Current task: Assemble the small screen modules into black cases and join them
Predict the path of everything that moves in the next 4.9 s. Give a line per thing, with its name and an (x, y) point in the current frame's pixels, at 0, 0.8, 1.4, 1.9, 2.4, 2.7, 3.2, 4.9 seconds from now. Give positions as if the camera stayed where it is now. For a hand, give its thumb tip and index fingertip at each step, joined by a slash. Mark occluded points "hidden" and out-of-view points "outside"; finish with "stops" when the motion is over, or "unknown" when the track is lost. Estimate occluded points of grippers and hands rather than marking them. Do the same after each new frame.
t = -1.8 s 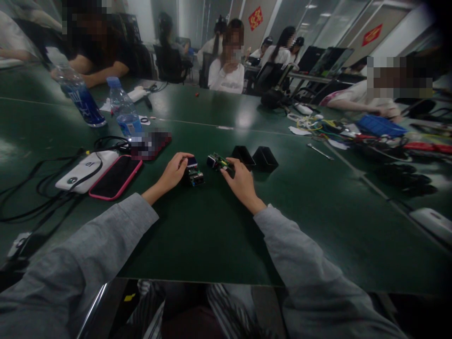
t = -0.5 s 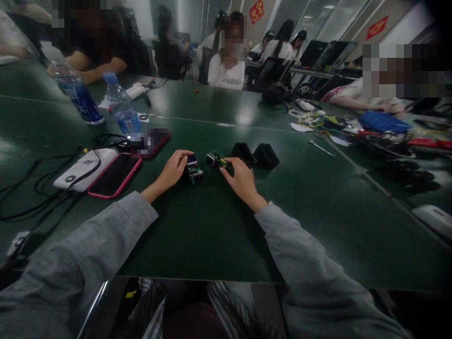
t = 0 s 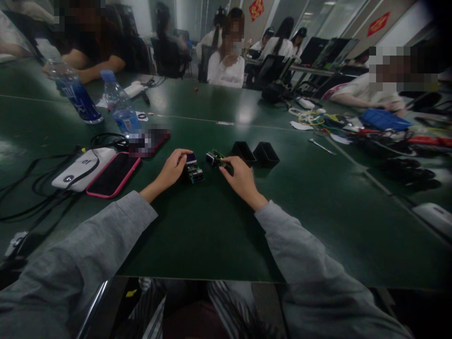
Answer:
right hand: (222, 168)/(222, 161) (222, 171)/(220, 160) (222, 171)/(220, 160) (222, 173)/(220, 160) (221, 174)/(220, 160) (221, 174)/(220, 160) (221, 174)/(220, 160) (268, 164)/(274, 155)

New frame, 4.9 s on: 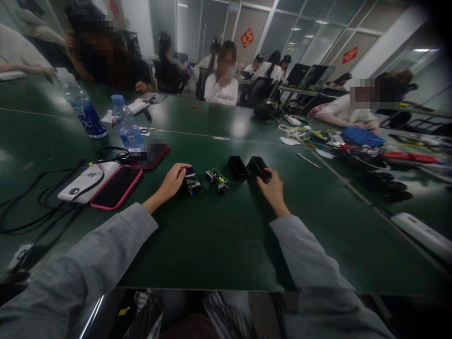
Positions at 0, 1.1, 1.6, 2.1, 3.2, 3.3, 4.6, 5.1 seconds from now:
black plastic case: (259, 169) hidden (362, 222) stops

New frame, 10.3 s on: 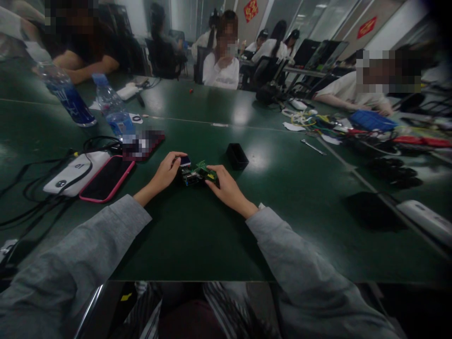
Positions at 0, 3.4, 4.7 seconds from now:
small screen module with green circuit board: (206, 172) (220, 155) (220, 155)
black plastic case: (237, 155) (237, 155) (362, 206)
right hand: (209, 181)/(207, 167) (264, 221)/(251, 210) (351, 200)/(368, 180)

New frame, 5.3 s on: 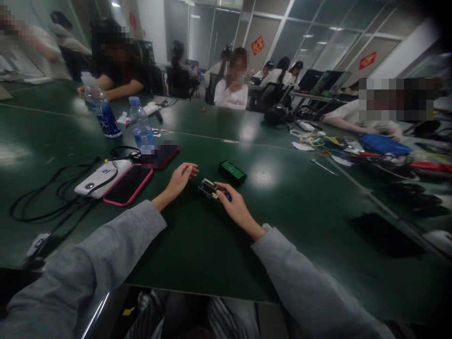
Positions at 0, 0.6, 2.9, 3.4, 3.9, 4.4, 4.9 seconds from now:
small screen module with green circuit board: (211, 191) (213, 192) hidden hidden (212, 177) stops
black plastic case: (385, 234) (385, 234) (385, 234) (271, 199) (211, 181) stops
left hand: (192, 166)/(197, 167) (196, 170)/(200, 169) (200, 178)/(204, 177) (201, 178)/(205, 178) (197, 172)/(201, 172) (199, 175)/(202, 172) (198, 176)/(202, 172)

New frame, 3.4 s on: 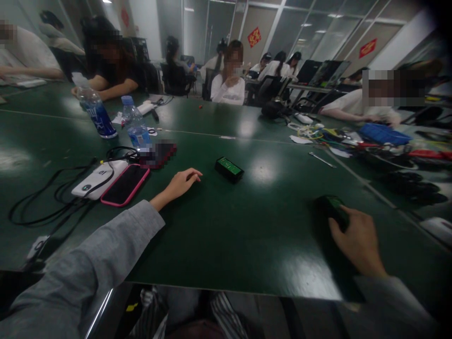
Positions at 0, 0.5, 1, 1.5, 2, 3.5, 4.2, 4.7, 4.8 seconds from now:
black plastic case: (268, 193) (208, 178) (208, 178) (207, 177) (207, 177) (208, 177) (215, 177) (211, 177) (211, 177)

